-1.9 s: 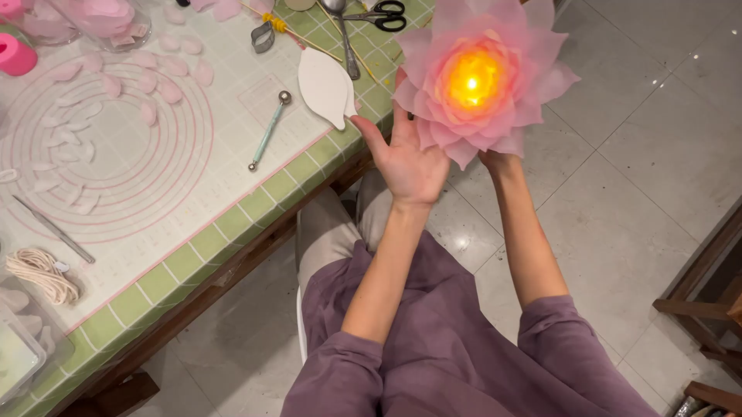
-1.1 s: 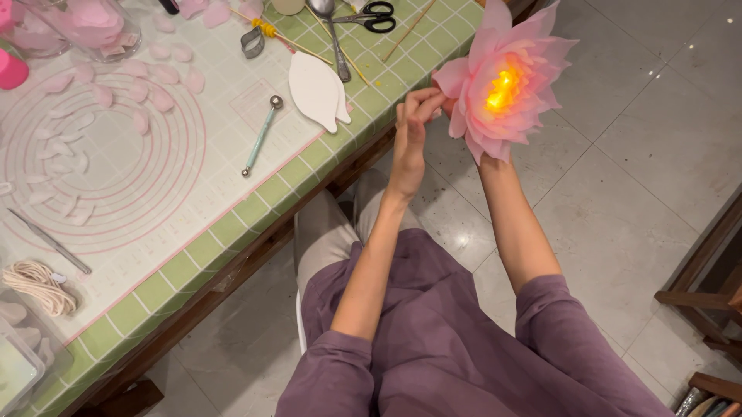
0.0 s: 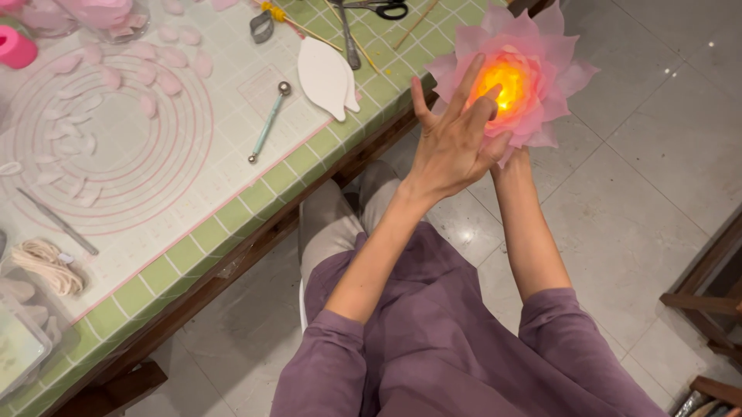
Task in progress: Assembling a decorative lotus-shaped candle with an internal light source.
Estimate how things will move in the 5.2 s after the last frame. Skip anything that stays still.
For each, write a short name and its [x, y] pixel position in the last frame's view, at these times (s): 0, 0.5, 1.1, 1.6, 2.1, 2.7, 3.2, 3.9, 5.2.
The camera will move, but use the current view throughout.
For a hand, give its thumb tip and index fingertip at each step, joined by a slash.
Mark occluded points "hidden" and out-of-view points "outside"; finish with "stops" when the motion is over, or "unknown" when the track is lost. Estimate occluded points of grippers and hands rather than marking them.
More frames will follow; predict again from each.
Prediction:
pink lotus candle: [512, 83] [502, 88] [506, 99] [500, 97] [501, 88] [471, 86] [491, 80] [474, 83] [467, 86]
small white light switch box: hidden hidden hidden hidden [425, 118] [400, 112] [421, 105] hidden hidden
left hand: [509, 130]/[494, 96] [508, 131]/[484, 109] [501, 144]/[485, 101] [505, 142]/[478, 114] [397, 102]/[395, 83] [411, 121]/[406, 93] [402, 105]/[424, 91] [399, 110]/[402, 95] [392, 110]/[395, 100]
right hand: [518, 81]/[508, 58] [514, 91]/[499, 68] [519, 112]/[500, 91] [506, 106]/[488, 86] [483, 107]/[484, 81] [452, 115]/[458, 95] [487, 79]/[474, 69] [457, 100]/[463, 81] [429, 110]/[441, 85]

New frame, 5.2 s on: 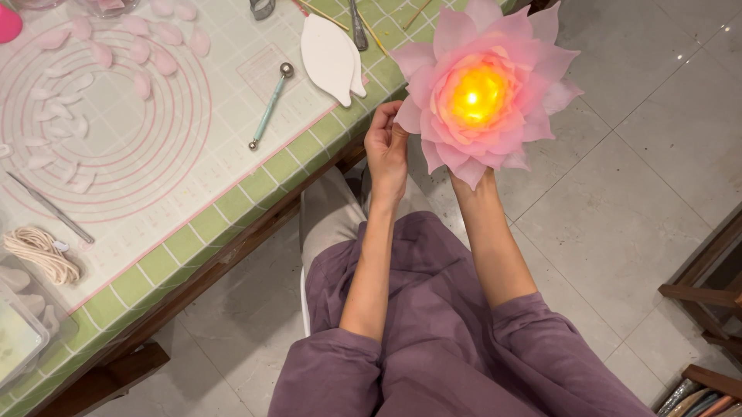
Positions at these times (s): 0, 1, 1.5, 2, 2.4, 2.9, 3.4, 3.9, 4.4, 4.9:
pink lotus candle: [483, 91] [484, 91] [483, 92] [491, 95] [502, 95] [493, 77] [497, 64] [507, 51] [522, 49] [529, 52]
small white light switch box: hidden hidden hidden hidden [429, 121] [429, 117] [441, 111] [440, 106] [453, 106] [454, 105]
left hand: [406, 116]/[408, 106] [405, 117]/[408, 109] [403, 121]/[407, 108] [423, 127]/[419, 112] [434, 129]/[425, 109] [435, 123]/[425, 109] [448, 117]/[437, 105] [445, 111]/[437, 97] [460, 111]/[449, 98] [460, 118]/[449, 96]
right hand: [443, 116]/[456, 89] [444, 117]/[458, 96] [443, 117]/[456, 96] [452, 117]/[461, 97] [506, 113]/[489, 91] [508, 72]/[485, 49] [510, 66]/[489, 38] [539, 62]/[512, 31] [527, 57]/[504, 22] [536, 51]/[513, 18]

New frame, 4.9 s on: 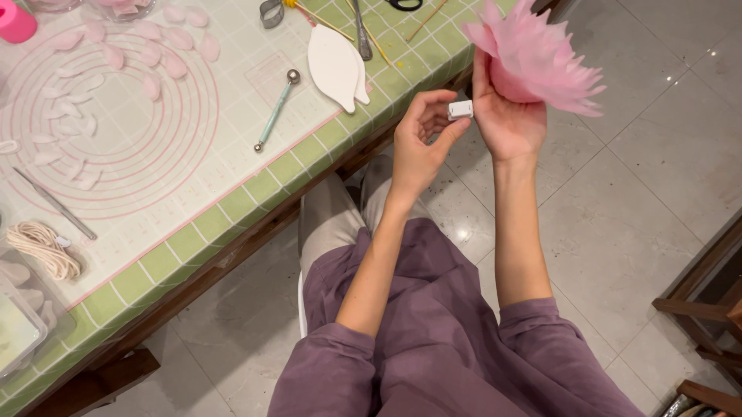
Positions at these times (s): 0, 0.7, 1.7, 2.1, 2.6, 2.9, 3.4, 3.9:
pink lotus candle: [533, 60] [487, 103] [489, 123] [497, 121] [468, 115] [420, 91] [415, 89] [421, 95]
small white light switch box: [460, 109] [441, 150] hidden hidden [418, 157] [383, 138] stops
left hand: [466, 122]/[455, 100] [277, 50]/[273, 48] [409, 47]/[406, 41] [363, 19]/[360, 15] [251, 125]/[230, 109] [224, 136]/[196, 123] [219, 128]/[196, 117] [220, 131]/[202, 123]
right hand: [540, 59]/[519, 27] [501, 84]/[476, 68] [515, 128]/[489, 109] [507, 117]/[479, 99] [445, 111]/[421, 93] [420, 166]/[400, 148] [379, 134]/[367, 114] [373, 107]/[370, 84]

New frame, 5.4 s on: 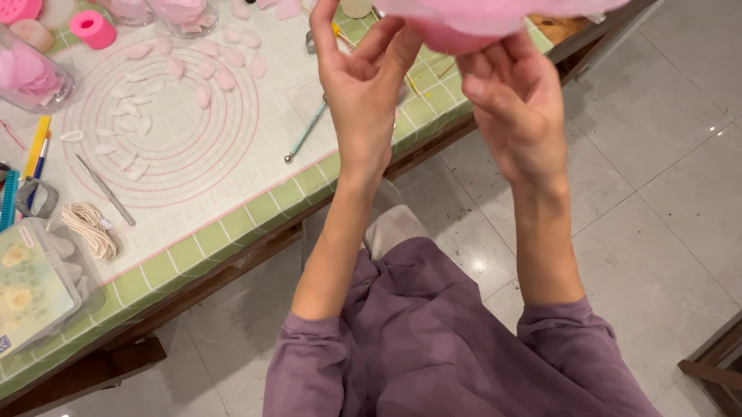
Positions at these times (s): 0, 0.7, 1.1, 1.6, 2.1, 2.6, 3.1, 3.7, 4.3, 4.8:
pink lotus candle: [475, 17] [470, 34] [389, 5] [496, 8] [609, 9] [627, 1] [607, 22] [582, 28] [575, 16] [586, 6]
small white light switch box: hidden hidden [430, 80] [488, 91] [550, 132] [538, 103] [533, 115] [531, 99] [518, 94] [523, 94]
pale pink wax petal: hidden hidden hidden hidden hidden hidden hidden hidden outside [430, 23]
left hand: [411, 35]/outside [435, 71]/outside [364, 20]/outside [464, 16]/outside [528, 36]/[571, 38] [566, 25]/[559, 18] outside [283, 15]/[276, 8] outside [422, 20]/[429, 10]
right hand: [471, 86]/[480, 10] [491, 55]/[502, 12] [539, 55]/[552, 60] [606, 67]/[583, 48] [646, 77]/[580, 37] [661, 51]/[597, 10] [621, 59]/[589, 19] [589, 59]/[572, 8] [573, 45]/[562, 8] [592, 26]/[557, 6]

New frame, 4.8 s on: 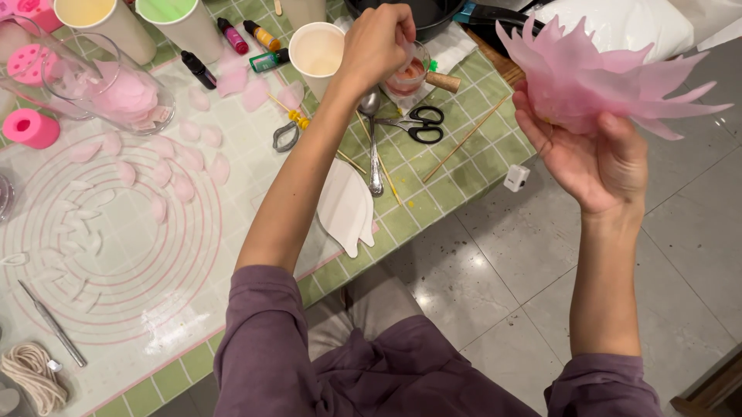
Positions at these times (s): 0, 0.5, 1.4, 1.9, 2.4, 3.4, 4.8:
pink lotus candle: [597, 81] [588, 79] [610, 81] [603, 111] [606, 116] [602, 119] [607, 127]
small white light switch box: [516, 177] [512, 180] [526, 188] [507, 204] [491, 213] [482, 210] hidden
pale pink wax petal: [408, 56] [412, 58] [462, 83] [542, 123] [555, 125] hidden hidden
left hand: [398, 51]/[405, 40] [399, 50]/[408, 40] [409, 16]/[404, 10] [520, 132]/[496, 111] [536, 126]/[509, 100] [540, 140]/[558, 86] [531, 115]/[544, 119]
right hand: [603, 118]/[560, 66] [605, 113]/[552, 62] [679, 93]/[556, 45] [701, 121]/[559, 38] [706, 125]/[553, 49] [660, 98]/[559, 64] [639, 95]/[601, 124]

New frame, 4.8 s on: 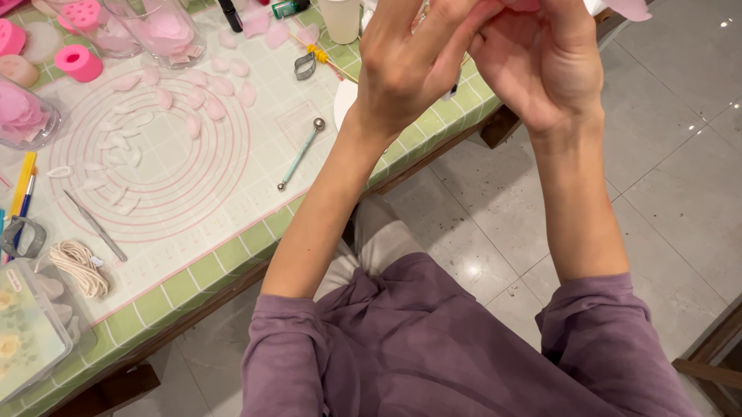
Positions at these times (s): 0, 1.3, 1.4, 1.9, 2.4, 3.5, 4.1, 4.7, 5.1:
pink lotus candle: [527, 6] [531, 10] [532, 10] [530, 11] [525, 8] [600, 11] [601, 10] [582, 16] [591, 18]
small white light switch box: hidden [452, 95] [452, 95] [453, 95] [450, 82] hidden hidden [503, 97] [508, 103]
left hand: [478, 7]/outside [457, 18]/[480, 3] [455, 18]/[479, 2] [449, 20]/[478, 1] unknown
right hand: outside/[527, 14] outside/[529, 9] outside/[532, 12] [579, 1]/[536, 15] outside/[518, 21] [506, 4]/[501, 2] [501, 5]/outside [665, 9]/outside [680, 19]/[548, 15]

